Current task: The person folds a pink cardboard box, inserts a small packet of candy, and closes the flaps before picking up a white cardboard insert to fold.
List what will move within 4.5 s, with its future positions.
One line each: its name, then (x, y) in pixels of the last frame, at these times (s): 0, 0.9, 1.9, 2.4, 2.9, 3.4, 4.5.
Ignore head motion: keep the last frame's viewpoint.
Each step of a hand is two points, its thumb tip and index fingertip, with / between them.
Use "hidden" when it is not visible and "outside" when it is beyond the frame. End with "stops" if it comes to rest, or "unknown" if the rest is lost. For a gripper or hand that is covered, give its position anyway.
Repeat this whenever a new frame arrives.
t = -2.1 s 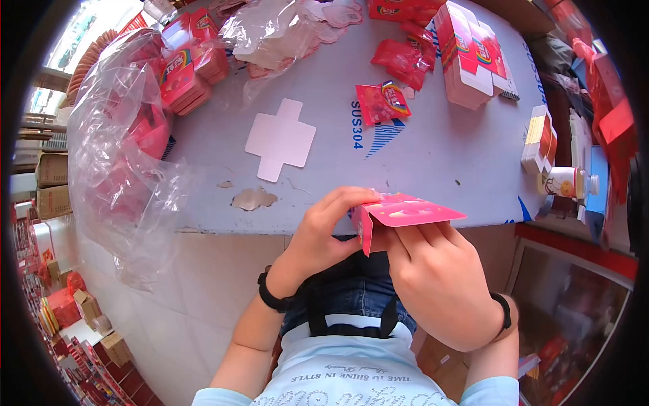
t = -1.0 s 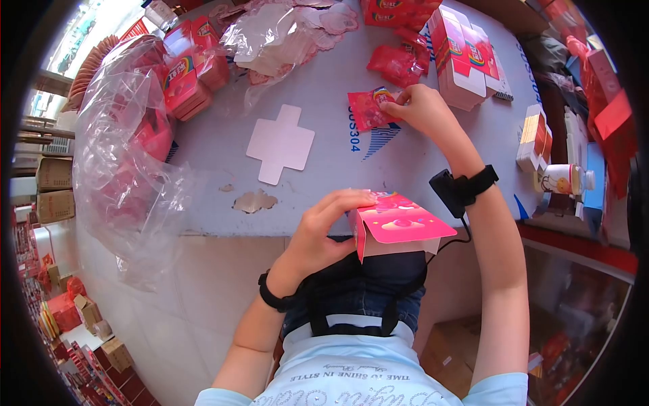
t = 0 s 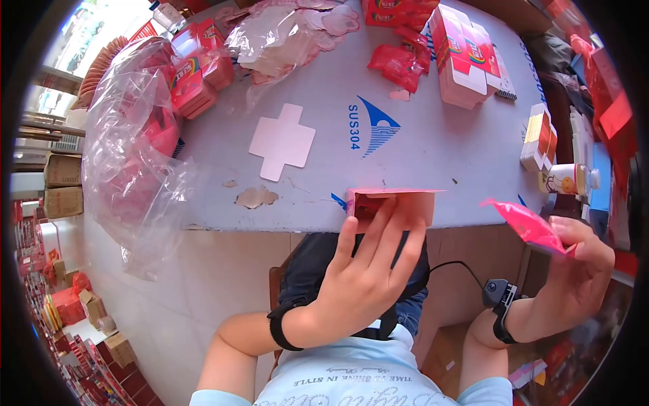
pink Skittles box: (393, 206) (380, 203) (377, 199) (378, 196) (379, 195) (376, 193) (370, 208)
red candy packet: (527, 226) (389, 214) hidden hidden hidden hidden hidden
left hand: (401, 263)/(413, 223) (385, 237)/(397, 223) (385, 244)/(389, 222) (383, 247)/(393, 228) (387, 245)/(388, 232) (351, 265)/(359, 271) (343, 232)/(349, 191)
right hand: (561, 235)/(577, 242) (443, 243)/(451, 215) (408, 245)/(406, 226) (398, 245)/(391, 232) (404, 240)/(397, 228) (403, 235)/(395, 227) (393, 254)/(371, 235)

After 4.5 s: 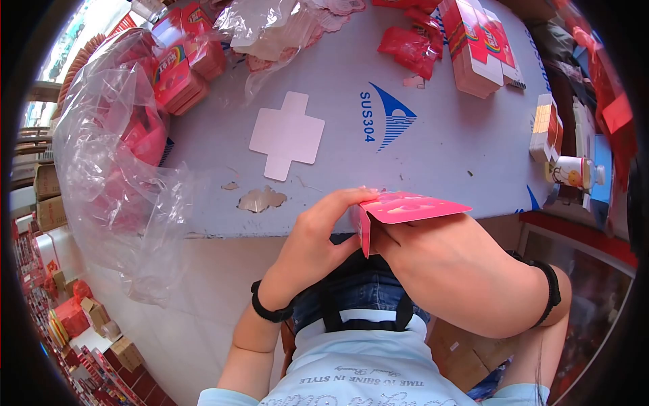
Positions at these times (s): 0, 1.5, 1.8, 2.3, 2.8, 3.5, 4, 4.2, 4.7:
pink Skittles box: (398, 213) (407, 221) (408, 224) (406, 221) (408, 233) (402, 231) (404, 233) (404, 234) (407, 227)
left hand: (365, 237)/(373, 194) (377, 232)/(396, 194) (394, 235)/(401, 205) (392, 218)/(408, 202) (375, 220)/(385, 233) (396, 225)/(397, 175) (399, 222)/(395, 186) (398, 220)/(390, 183) (396, 213)/(380, 179)
right hand: (425, 264)/(401, 243) (441, 247)/(401, 182) (410, 229)/(397, 183) (429, 224)/(419, 198) (439, 235)/(421, 238) (423, 211)/(414, 183) (418, 218)/(421, 192) (415, 219)/(418, 209) (417, 224)/(420, 204)

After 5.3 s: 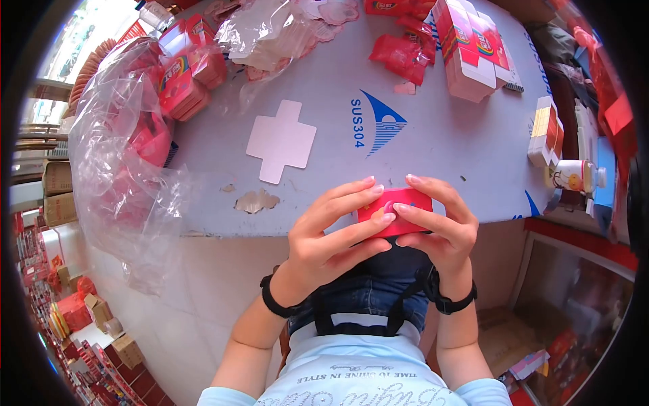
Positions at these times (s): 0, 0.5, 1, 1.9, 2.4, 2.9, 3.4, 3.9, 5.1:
pink Skittles box: (396, 211) (394, 212) (395, 214) (396, 212) (396, 213) (396, 214) (396, 215) (396, 214) outside
left hand: (388, 247)/(392, 217) (381, 238)/(391, 220) (380, 247)/(391, 222) (382, 242)/(395, 217) (375, 240)/(394, 219) (372, 235)/(390, 221) (374, 233)/(389, 218) (372, 233)/(381, 208) outside
right hand: (393, 245)/(397, 205) (389, 242)/(394, 211) (393, 249)/(399, 213) (402, 239)/(402, 210) (408, 237)/(404, 209) (414, 235)/(397, 207) (419, 227)/(405, 206) (420, 224)/(409, 190) outside

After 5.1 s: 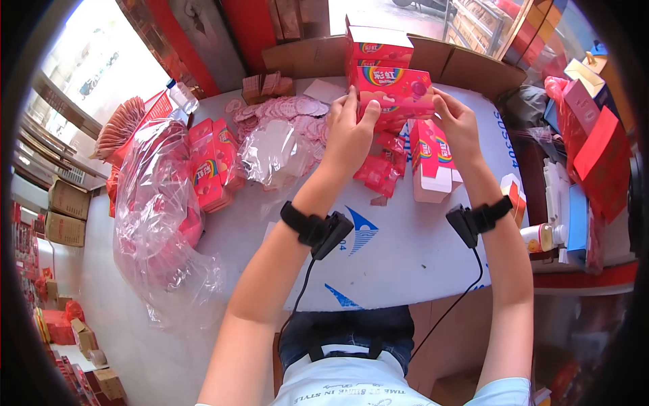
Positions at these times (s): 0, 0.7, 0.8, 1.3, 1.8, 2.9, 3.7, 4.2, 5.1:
pink Skittles box: (436, 150) (436, 150) (440, 146) (440, 146) (443, 145) (456, 186) (357, 317) (359, 334) (345, 307)
left hand: (374, 102)/(353, 89) (393, 110)/(376, 89) (428, 144)/(416, 124) (443, 164)/(421, 142) (454, 170)/(431, 143) (440, 201)/(429, 159) (326, 312)/(375, 303) (351, 340)/(384, 321) (349, 346)/(330, 285)
right hand: (434, 96)/(427, 89) (444, 98)/(445, 93) (449, 119)/(454, 122) (454, 142)/(451, 149) (461, 141)/(453, 145) (482, 194)/(480, 177) (366, 308)/(376, 288) (372, 343)/(373, 321) (336, 364)/(355, 308)

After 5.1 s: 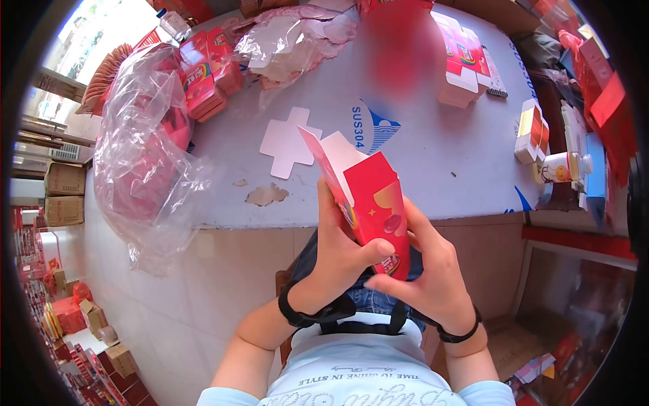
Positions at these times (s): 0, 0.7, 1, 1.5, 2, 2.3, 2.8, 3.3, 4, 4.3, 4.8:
pink Skittles box: (370, 208) (402, 232) (402, 212) (392, 203) (412, 234) (404, 218) (396, 240) (395, 249) (395, 253) (392, 258) (390, 259)
left hand: (392, 247)/(353, 170) (392, 240)/(391, 236) (387, 247)/(390, 242) (377, 228)/(382, 222) (370, 233)/(399, 226) (352, 222)/(369, 178) (384, 239)/(380, 187) (378, 233)/(388, 211) (375, 238)/(387, 221) (376, 239)/(378, 212) (376, 242)/(381, 219)
right hand: (365, 289)/(393, 195) (420, 216)/(421, 203) (424, 213)/(424, 198) (420, 219)/(411, 209) (460, 231)/(399, 185) (434, 218)/(437, 164) (423, 227)/(414, 188) (426, 234)/(414, 207) (420, 240)/(412, 218) (416, 240)/(411, 214) (416, 240)/(414, 220)

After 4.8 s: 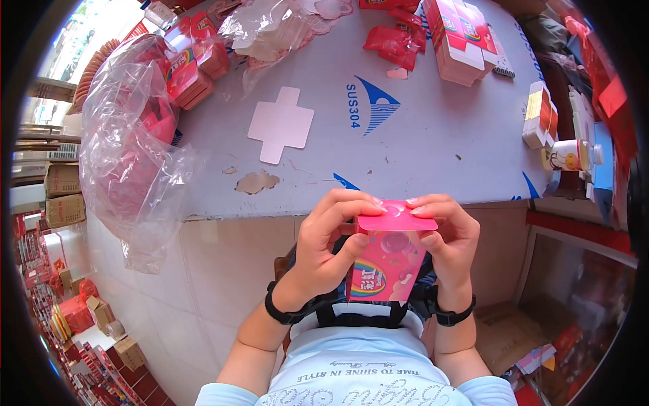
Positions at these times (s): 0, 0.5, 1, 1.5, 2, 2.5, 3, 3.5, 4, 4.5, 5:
pink Skittles box: (387, 256) (394, 253) (391, 254) (393, 259) (389, 288) (381, 296) (380, 304) (381, 292) (382, 296) stops
left hand: (372, 237)/(378, 210) (386, 253)/(387, 215) (386, 256)/(390, 213) (382, 235)/(383, 217) (381, 235)/(377, 229) (386, 263)/(386, 242) (383, 245)/(384, 240) (378, 273)/(368, 237) (376, 283)/(376, 266) (372, 277)/(368, 243) (377, 283)/(373, 250)
right hand: (417, 234)/(415, 210) (418, 239)/(420, 216) (403, 246)/(410, 218) (401, 235)/(402, 216) (397, 238)/(397, 230) (402, 253)/(403, 240) (399, 246)/(398, 244) (403, 236)/(400, 229) (402, 268)/(396, 237) (416, 282)/(399, 259) (394, 267)/(389, 251)

